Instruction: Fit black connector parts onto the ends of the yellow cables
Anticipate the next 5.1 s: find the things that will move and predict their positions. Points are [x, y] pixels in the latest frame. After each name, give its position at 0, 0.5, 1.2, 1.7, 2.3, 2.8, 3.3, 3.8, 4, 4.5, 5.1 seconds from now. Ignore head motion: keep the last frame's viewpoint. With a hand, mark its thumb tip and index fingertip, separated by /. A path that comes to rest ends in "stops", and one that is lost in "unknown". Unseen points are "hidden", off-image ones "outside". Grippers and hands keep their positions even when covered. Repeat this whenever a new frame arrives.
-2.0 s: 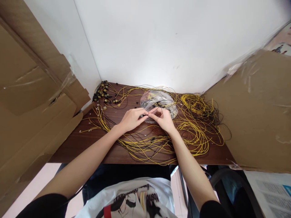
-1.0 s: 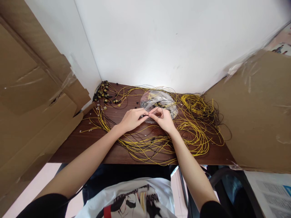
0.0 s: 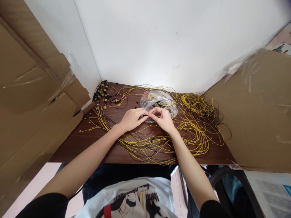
thin yellow and black cable: [161, 111] [161, 111] [161, 111] [161, 111] [163, 111] [164, 111] [163, 111] [164, 111] [164, 111] [165, 110] [167, 110]

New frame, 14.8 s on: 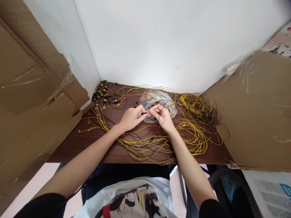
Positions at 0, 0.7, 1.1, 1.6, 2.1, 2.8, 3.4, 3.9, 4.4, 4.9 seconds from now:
small black connector part: [145, 113] [145, 113] [145, 113] [145, 113] [145, 113] [145, 112] [144, 107] [146, 111] stops
left hand: [146, 115]/[144, 116] [145, 116]/[145, 115] [146, 116]/[145, 115] [146, 116]/[145, 115] [146, 116]/[145, 116] [146, 114]/[146, 111] [147, 110]/[145, 107] [147, 114]/[147, 111] [148, 114]/[149, 112] [149, 114]/[149, 113]

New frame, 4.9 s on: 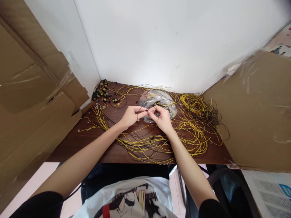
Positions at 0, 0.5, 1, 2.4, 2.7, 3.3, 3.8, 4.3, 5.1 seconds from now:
small black connector part: [147, 110] [147, 110] [147, 111] [146, 110] [146, 110] [146, 111] [143, 106] [141, 106] [144, 109]
left hand: [149, 113]/[149, 112] [149, 113]/[150, 112] [149, 114]/[150, 112] [146, 113]/[147, 112] [148, 113]/[148, 114] [148, 114]/[148, 115] [144, 109]/[145, 108] [144, 108]/[144, 109] [146, 111]/[146, 110]
right hand: [149, 112]/[148, 114] [149, 113]/[148, 115] [149, 112]/[150, 115] [150, 111]/[150, 112] [147, 113]/[147, 113] [148, 112]/[148, 113] [155, 111]/[161, 101] [160, 109]/[156, 108] [151, 111]/[150, 110]

